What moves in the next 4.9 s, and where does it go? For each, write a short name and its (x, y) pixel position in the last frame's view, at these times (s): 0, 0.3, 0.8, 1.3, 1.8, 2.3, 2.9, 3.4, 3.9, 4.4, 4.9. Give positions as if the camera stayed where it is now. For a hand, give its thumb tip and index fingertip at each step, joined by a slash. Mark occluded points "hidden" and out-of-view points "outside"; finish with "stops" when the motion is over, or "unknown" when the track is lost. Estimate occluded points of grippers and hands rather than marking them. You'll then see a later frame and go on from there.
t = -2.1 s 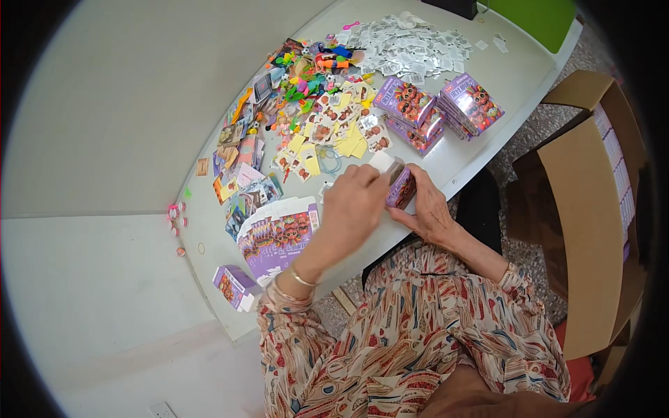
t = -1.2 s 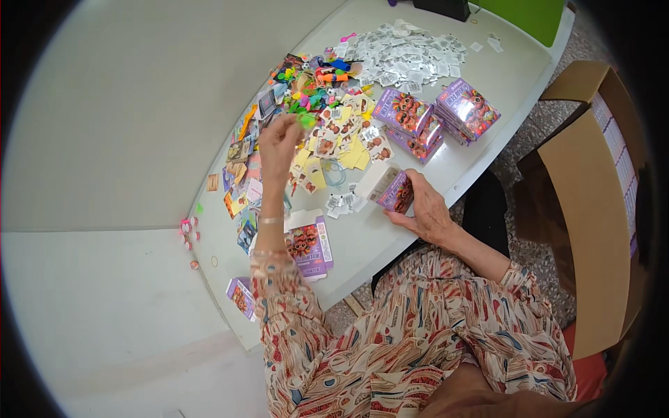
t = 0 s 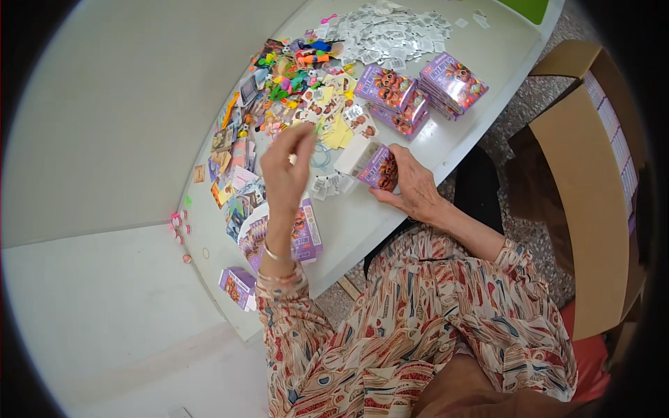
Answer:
purple toy box: (375, 166) (372, 169) (375, 169) (388, 177) (393, 181) (396, 183) (376, 92) (400, 109) (409, 126) (415, 124) hidden
stack of purple toy boxes: (392, 100) (392, 100) (392, 100) (392, 100) (392, 100) (392, 100) (392, 100) (411, 120) (416, 134) (421, 134) (427, 126)
stack of purple toy boxes: (452, 85) (452, 85) (452, 85) (452, 85) (452, 85) (452, 85) (452, 85) (438, 89) (439, 97) (434, 73) (448, 79)
left hand: (309, 138)/(306, 128) (343, 168)/(348, 153) (360, 168)/(360, 155) (370, 176)/(370, 160) (374, 176)/(373, 162) (383, 189)/(382, 162) (351, 83)/(344, 78) (404, 103)/(375, 93) (411, 118)/(386, 104) (414, 111)/(389, 101) (418, 80)/(402, 75)
right hand: (376, 191)/(390, 146) (373, 194)/(384, 142) (377, 193)/(373, 148) (390, 197)/(391, 144) (395, 201)/(396, 151) (389, 202)/(391, 148) (427, 83)/(461, 34) (431, 84)/(444, 92) (432, 89)/(429, 85) (426, 87)/(447, 50) (427, 99)/(444, 65)

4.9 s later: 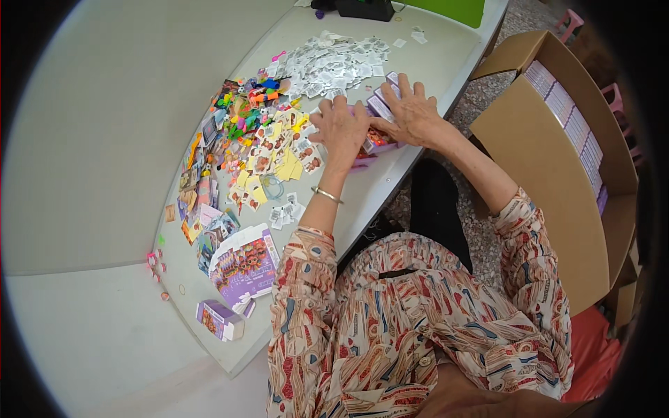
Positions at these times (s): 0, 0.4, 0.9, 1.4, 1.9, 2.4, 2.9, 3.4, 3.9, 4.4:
stack of purple toy boxes: (366, 146) (362, 145) (359, 124) (358, 115) (360, 119) (353, 113) (362, 107) (371, 113) (368, 117) (526, 89)
stack of purple toy boxes: (387, 99) (386, 107) (388, 101) (395, 97) (398, 98) (392, 96) (393, 94) (397, 98) (396, 101) (465, 47)
left hand: (361, 105)/(348, 102) (365, 96)/(349, 94) (345, 115)/(348, 114) (353, 120)/(330, 103) (333, 113)/(320, 103) (323, 116)/(315, 100) (360, 126)/(343, 98) (362, 135)/(345, 103) (357, 146)/(341, 109) (377, 70)/(374, 35)
right hand: (370, 122)/(386, 87) (370, 134)/(385, 90) (372, 126)/(402, 70) (396, 117)/(422, 82) (393, 124)/(422, 85) (397, 113)/(411, 86) (395, 116)/(407, 86) (399, 122)/(407, 95) (395, 120)/(407, 93) (431, 58)/(449, 35)

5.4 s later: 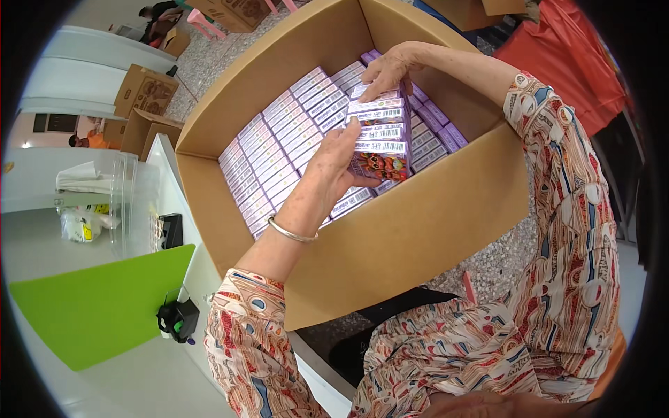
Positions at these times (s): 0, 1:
stack of purple toy boxes: (379, 146) (399, 156)
stack of purple toy boxes: (377, 107) (396, 116)
left hand: (354, 117)/(372, 129) (399, 169)/(380, 133)
right hand: (360, 104)/(374, 97) (399, 126)/(391, 101)

